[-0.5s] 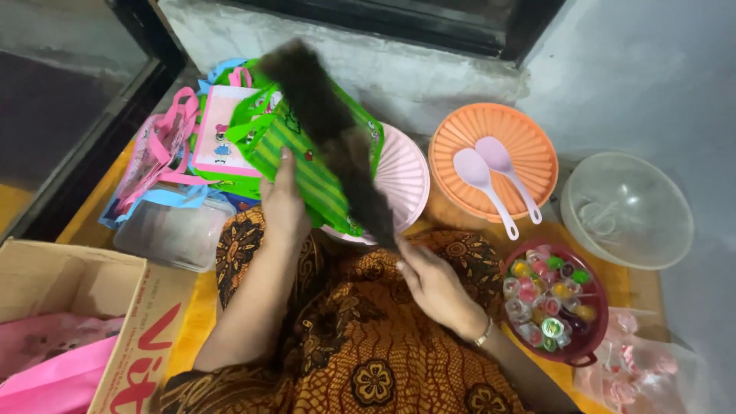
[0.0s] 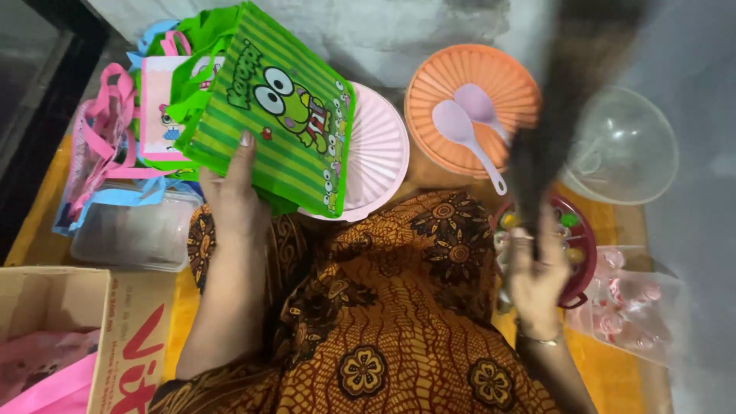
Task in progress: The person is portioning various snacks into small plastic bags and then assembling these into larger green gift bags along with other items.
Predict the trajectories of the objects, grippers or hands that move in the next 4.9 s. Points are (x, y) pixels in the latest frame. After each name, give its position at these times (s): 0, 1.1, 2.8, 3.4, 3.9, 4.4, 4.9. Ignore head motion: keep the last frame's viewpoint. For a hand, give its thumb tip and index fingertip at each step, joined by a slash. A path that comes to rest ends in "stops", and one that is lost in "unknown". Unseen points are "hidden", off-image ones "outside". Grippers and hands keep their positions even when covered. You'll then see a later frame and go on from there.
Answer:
green striped Keroppi gift bag: (274, 115) (265, 125) (259, 154) (51, 321) outside outside (35, 367)
dark feather duster: (558, 115) (472, 209) (462, 215) stops
left hand: (243, 134)/(237, 132) (221, 116)/(225, 111) (291, 108)/(281, 104) unknown
right hand: (514, 235)/(540, 201) (463, 238)/(469, 234) (356, 220)/(350, 187) (351, 232)/(341, 196) (347, 228)/(337, 197) (353, 233)/(344, 200) (366, 236)/(357, 201)

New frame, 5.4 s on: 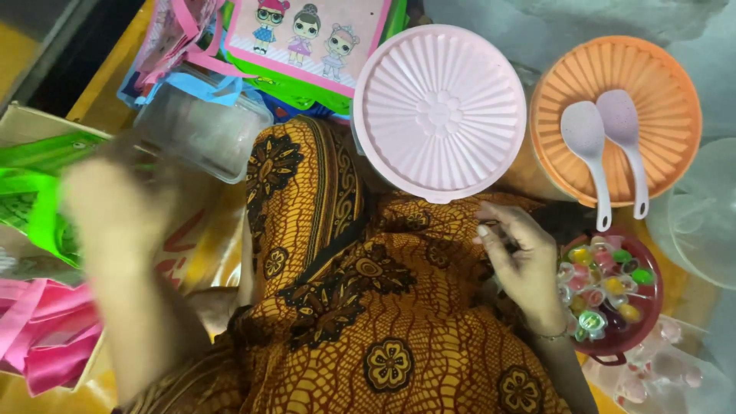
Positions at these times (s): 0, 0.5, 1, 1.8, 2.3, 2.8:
left hand: (161, 162)/(144, 151) (323, 114)/(317, 124) (233, 131)/(224, 148) (247, 149)/(218, 133) (234, 133)/(205, 117) (201, 127)/(184, 123)
right hand: (482, 229)/(482, 202) (490, 237)/(479, 244) (497, 255)/(497, 254) (482, 262)/(483, 242) (477, 261)/(477, 242) (469, 266)/(467, 248)

